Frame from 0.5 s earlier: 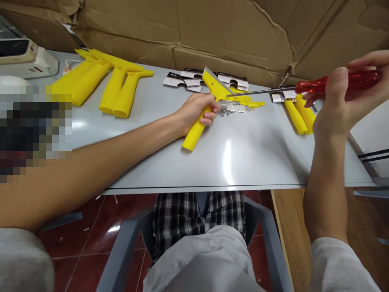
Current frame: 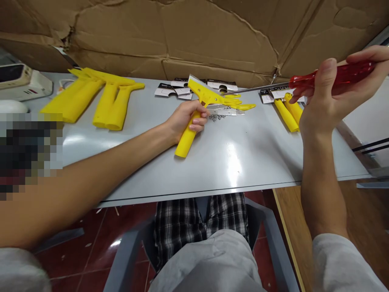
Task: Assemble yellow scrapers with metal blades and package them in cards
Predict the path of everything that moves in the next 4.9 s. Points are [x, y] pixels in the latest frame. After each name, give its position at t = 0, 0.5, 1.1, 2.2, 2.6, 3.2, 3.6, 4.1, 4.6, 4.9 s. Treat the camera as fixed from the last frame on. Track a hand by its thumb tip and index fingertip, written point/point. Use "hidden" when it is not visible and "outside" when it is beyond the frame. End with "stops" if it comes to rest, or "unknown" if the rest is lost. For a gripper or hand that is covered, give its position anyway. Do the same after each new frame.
red-handled screwdriver: [304, 81] [298, 82] [297, 84] [291, 87] [289, 88] [286, 88] [284, 88] [288, 91] [289, 90] [285, 86]
right hand: [333, 58]/[342, 61] [326, 58]/[333, 71] [318, 60]/[287, 71] [305, 75]/[323, 59] unknown

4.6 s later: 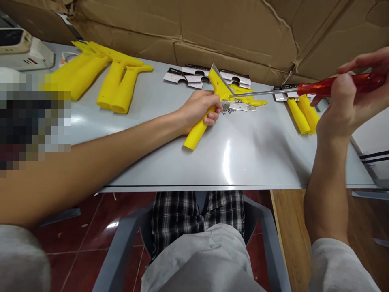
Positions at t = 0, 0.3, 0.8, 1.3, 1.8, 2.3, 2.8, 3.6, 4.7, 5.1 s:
yellow scraper with metal blade: [210, 110] [210, 111] [209, 110] [210, 109] [209, 110] [209, 110] [209, 111] [210, 112] [191, 80] [187, 107]
red-handled screwdriver: [311, 88] [310, 84] [307, 84] [307, 85] [309, 88] [308, 83] [310, 67] [263, 100] [270, 94] [270, 94]
left hand: [222, 109]/[214, 97] [222, 108]/[214, 97] [222, 108]/[214, 96] [220, 107]/[213, 96] [221, 108]/[216, 99] [220, 108]/[215, 100] [222, 108]/[216, 100] [224, 109]/[219, 102] [207, 65]/[192, 66] [201, 100]/[192, 92]
right hand: [346, 62]/[352, 65] [340, 75]/[366, 50] [318, 82]/[353, 57] [320, 83]/[341, 58] [337, 75]/[343, 67] [323, 77]/[338, 64] [331, 66]/[343, 83] [267, 107]/[278, 105] [252, 97]/[251, 96] [250, 98]/[248, 99]

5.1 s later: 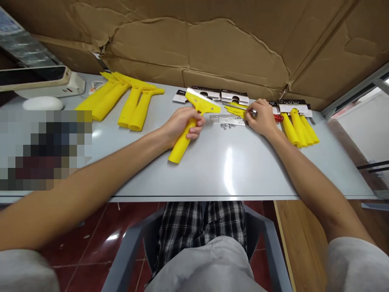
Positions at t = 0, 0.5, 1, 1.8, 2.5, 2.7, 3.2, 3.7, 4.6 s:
yellow scraper with metal blade: [191, 125] [189, 128] [190, 129] [190, 131] [198, 133] [198, 133] [199, 139] [199, 142] [200, 142]
left hand: [204, 119]/[196, 113] [203, 124]/[195, 119] [204, 126]/[195, 121] [205, 127]/[198, 123] [218, 125]/[210, 121] [219, 127]/[211, 124] [219, 131]/[214, 124] [220, 136]/[217, 131] [216, 133]/[215, 126]
right hand: [248, 113]/[246, 114] [247, 113]/[246, 114] [247, 113]/[246, 114] [235, 127]/[228, 126] [235, 126]/[232, 129] [235, 126]/[232, 130] [235, 126]/[231, 131] [234, 123]/[231, 126] [221, 127]/[220, 128]

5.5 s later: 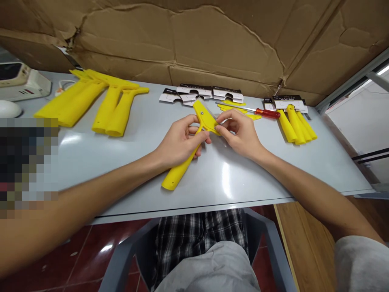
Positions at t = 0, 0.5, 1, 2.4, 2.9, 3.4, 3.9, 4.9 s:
yellow scraper with metal blade: [193, 146] [194, 143] [194, 140] [192, 135] [187, 127] [186, 124] [188, 126] [203, 158]
left hand: [212, 135]/[209, 128] [211, 132]/[208, 124] [215, 137]/[210, 127] [213, 134]/[209, 118] [201, 132]/[195, 93] [195, 126]/[202, 116] [200, 127]/[207, 121] [220, 140]/[218, 136]
right hand: [216, 127]/[218, 124] [217, 124]/[222, 116] [216, 130]/[227, 119] [217, 122]/[222, 127] [229, 117]/[225, 119] [246, 117]/[236, 117] [247, 118]/[240, 121] [216, 133]/[215, 130]

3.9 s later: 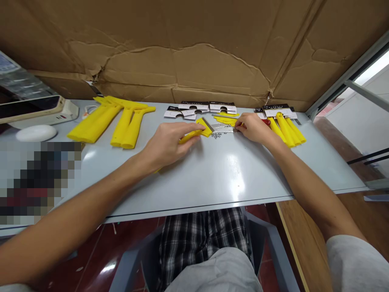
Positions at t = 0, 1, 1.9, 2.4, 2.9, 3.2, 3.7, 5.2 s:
yellow scraper with metal blade: [187, 137] [201, 163] [200, 163] [200, 163] [200, 164] [200, 164] [200, 165] [192, 153]
red-handled screwdriver: [263, 122] [263, 122] [263, 122] [263, 122] [263, 122] [263, 122] [263, 122] [248, 113]
left hand: [197, 137]/[204, 131] [215, 147]/[213, 144] [217, 146]/[209, 145] [217, 147]/[209, 145] [217, 147]/[209, 145] [217, 147]/[210, 145] [216, 148]/[211, 146] [200, 135]/[198, 132]
right hand: [241, 126]/[235, 129] [211, 141]/[211, 139] [211, 142]/[211, 140] [212, 141]/[211, 140] [213, 140]/[211, 139] [213, 141]/[210, 137] [211, 142]/[212, 136] [249, 116]/[254, 111]

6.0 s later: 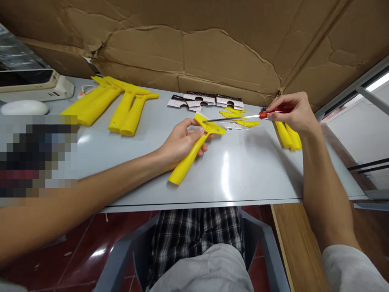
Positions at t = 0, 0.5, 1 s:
red-handled screwdriver: [262, 115] [265, 102] hidden
right hand: [265, 117]/[268, 113] [272, 98]/[284, 81] unknown

